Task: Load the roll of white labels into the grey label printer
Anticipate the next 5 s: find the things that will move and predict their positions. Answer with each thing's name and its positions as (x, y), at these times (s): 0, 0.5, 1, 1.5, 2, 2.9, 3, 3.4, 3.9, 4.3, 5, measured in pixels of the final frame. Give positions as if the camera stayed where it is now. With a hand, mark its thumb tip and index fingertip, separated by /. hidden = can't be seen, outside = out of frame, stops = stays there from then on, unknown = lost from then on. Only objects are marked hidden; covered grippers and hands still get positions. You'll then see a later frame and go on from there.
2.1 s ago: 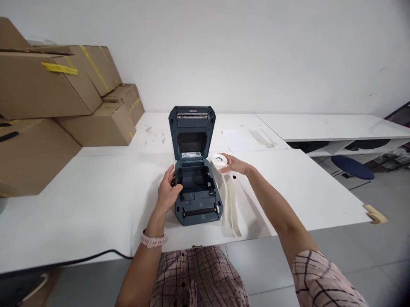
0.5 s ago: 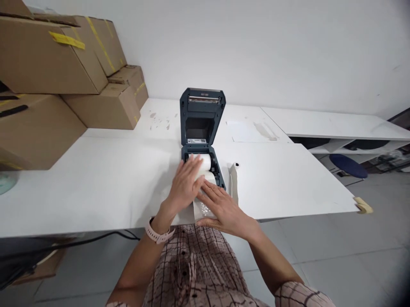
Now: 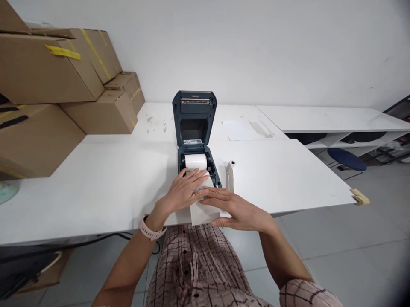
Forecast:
grey label printer: (195, 149) (195, 149) (199, 163) (196, 168) (195, 167) (196, 168) (197, 169) (199, 170) (197, 157) (198, 150) (198, 149)
large white label roll: (195, 162) (196, 164) (205, 214) (205, 214) (205, 214) (205, 214) (205, 214) (205, 214) (205, 214) (205, 214) (196, 160)
left hand: (209, 190)/(210, 177) (217, 211)/(215, 187) (183, 202)/(181, 189) (190, 177)/(185, 168) (184, 192)/(175, 188) (182, 190)/(174, 176) (188, 191)/(176, 175) (180, 192)/(175, 174) (170, 154)/(173, 141) (184, 169)/(177, 155) (182, 170)/(179, 157)
right hand: (210, 229)/(197, 204) (226, 95)/(219, 86) (228, 150)/(213, 145) (213, 175)/(216, 164) (213, 177)/(216, 166) (193, 188)/(194, 172) (203, 188)/(206, 170) (217, 192)/(221, 171) (203, 123)/(209, 88) (184, 93)/(187, 75) (202, 171)/(183, 141)

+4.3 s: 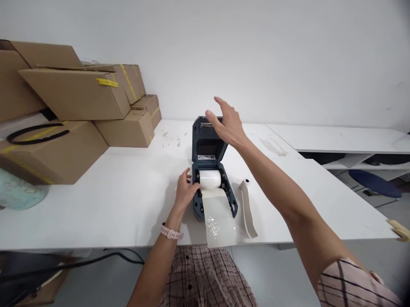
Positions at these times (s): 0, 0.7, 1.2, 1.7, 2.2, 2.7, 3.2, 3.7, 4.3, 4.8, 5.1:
large white label roll: (209, 179) (213, 177) (236, 165) (234, 169) stops
small white paper roll: (245, 183) (245, 183) (245, 183) (251, 177) (212, 174) (204, 178) (210, 181) (213, 181) (213, 182) (215, 184) (222, 226)
left hand: (198, 184)/(191, 169) (196, 185)/(193, 172) (197, 185)/(193, 172) (197, 184)/(194, 172) (197, 185)/(193, 171) (198, 185)/(194, 171) (201, 184)/(195, 169) (202, 184)/(195, 170) (205, 182)/(195, 168) (230, 226)/(227, 203) (232, 259)/(235, 231)
right hand: (206, 116)/(209, 101) (219, 188)/(200, 158) (234, 171)/(228, 148) (250, 189)/(241, 178) (211, 181)/(202, 174) (218, 208)/(209, 194) (223, 218)/(210, 204) (229, 214)/(215, 205) (228, 215)/(216, 205) (247, 150)/(236, 140) (239, 105)/(220, 112)

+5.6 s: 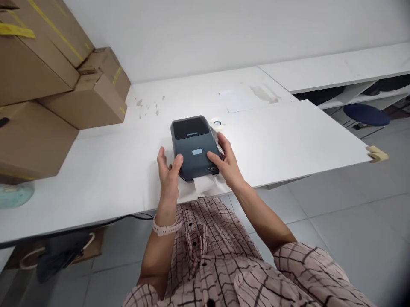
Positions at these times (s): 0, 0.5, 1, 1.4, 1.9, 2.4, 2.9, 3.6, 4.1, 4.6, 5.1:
grey label printer: (195, 149) (195, 149) (194, 149) (192, 145) (191, 139) (190, 128) (190, 128) (190, 130) (191, 129) stops
large white label roll: (217, 126) (217, 126) (217, 126) (217, 126) (217, 126) (217, 126) (217, 126) (217, 126) (214, 123) (189, 144) (185, 143)
small white paper roll: (204, 183) (204, 183) (204, 186) (193, 151) (193, 151) (193, 151) (193, 150) (239, 144) stops
left hand: (181, 157)/(165, 147) (183, 164)/(174, 158) (205, 182)/(202, 195) (180, 177)/(170, 164) (167, 147)/(153, 128) (184, 148)/(172, 131) (181, 150)/(164, 132) (181, 148)/(165, 133) stops
right hand: (208, 152)/(215, 133) (209, 154)/(214, 139) (209, 155)/(215, 135) (192, 168)/(187, 153) (216, 133)/(219, 100) (188, 109)/(180, 99) (190, 152)/(183, 151) (241, 144)/(234, 137) (213, 128)/(208, 121) (189, 154)/(183, 143) (199, 190)/(187, 169)

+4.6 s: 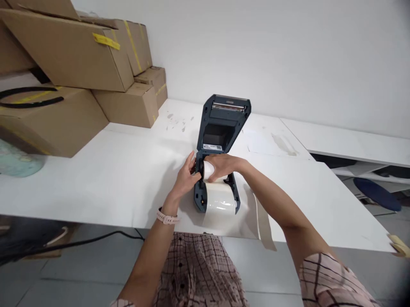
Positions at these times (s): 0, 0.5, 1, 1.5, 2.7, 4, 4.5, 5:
grey label printer: (217, 153) (218, 154) (220, 154) (220, 154) (218, 178) (224, 180) (223, 182) (226, 172)
large white label roll: (213, 171) (214, 171) (218, 171) (218, 171) (219, 230) stops
left hand: (201, 174)/(193, 151) (202, 173)/(194, 151) (207, 183)/(207, 168) (213, 206)/(215, 192) (211, 191)/(197, 171) (197, 207)/(193, 200) (197, 200)/(192, 180) (200, 175)/(195, 156)
right hand: (209, 181)/(205, 167) (214, 227)/(207, 197) (210, 228)/(207, 197) (214, 231)/(209, 198) (233, 191)/(238, 174) (218, 195)/(219, 182) (239, 209)/(243, 189) (249, 176)/(256, 149)

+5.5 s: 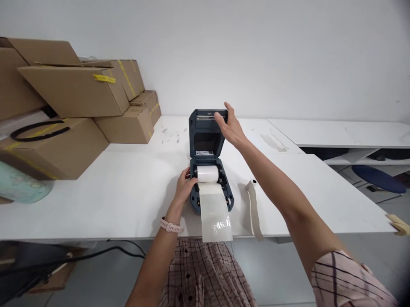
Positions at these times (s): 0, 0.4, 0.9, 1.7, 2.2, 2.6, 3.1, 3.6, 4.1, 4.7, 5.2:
grey label printer: (208, 160) (210, 158) (210, 162) (210, 161) (209, 159) (209, 159) (209, 158) (210, 157) (210, 157) (211, 156) (216, 180)
large white label roll: (208, 174) (206, 173) (233, 162) (236, 166) stops
small white paper roll: (252, 184) (252, 184) (253, 184) (253, 184) (211, 172) (206, 181) (206, 179) (207, 178) (208, 178) (211, 180) (211, 180)
left hand: (197, 179)/(193, 167) (195, 179)/(192, 167) (195, 180)/(192, 167) (195, 180)/(192, 167) (195, 180)/(192, 167) (196, 180)/(192, 167) (198, 180)/(193, 167) (202, 178)/(192, 163) (203, 177)/(193, 163) (214, 206)/(188, 182) (196, 188)/(180, 174)
right hand: (214, 114)/(222, 100) (202, 177)/(193, 155) (233, 172)/(220, 140) (255, 188)/(247, 173) (213, 178)/(205, 169) (212, 187)/(201, 184) (216, 211)/(201, 198) (217, 214)/(204, 202) (216, 233)/(202, 209) (234, 91)/(219, 101) (226, 187)/(224, 173)

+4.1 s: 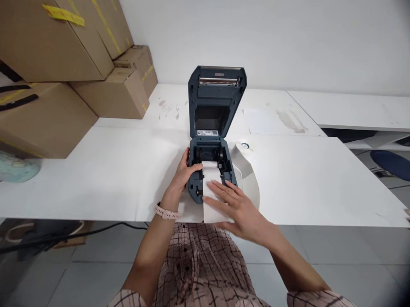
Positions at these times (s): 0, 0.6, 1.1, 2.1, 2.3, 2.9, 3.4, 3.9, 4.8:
grey label printer: (213, 139) (214, 139) (217, 170) (212, 168) (213, 168) (215, 169) (220, 164) (209, 141) (209, 143)
small white paper roll: (209, 165) (213, 168) (213, 168) (215, 211) (215, 211) (211, 208) (209, 166) (209, 166) (303, 173)
left hand: (203, 162)/(193, 145) (215, 197)/(186, 169) (194, 178)/(176, 159) (223, 209)/(218, 213) (223, 210)/(220, 209) (216, 208)/(206, 222) (185, 170)/(181, 164) (198, 165)/(188, 143) (194, 166)/(189, 143)
right hand: (215, 225)/(201, 201) (259, 34)/(232, 56) (231, 179)/(230, 162) (223, 180)/(238, 159) (227, 179)/(236, 156) (216, 192)/(217, 180) (237, 148)/(252, 95) (227, 52)/(231, 43) (286, 181)/(268, 149)

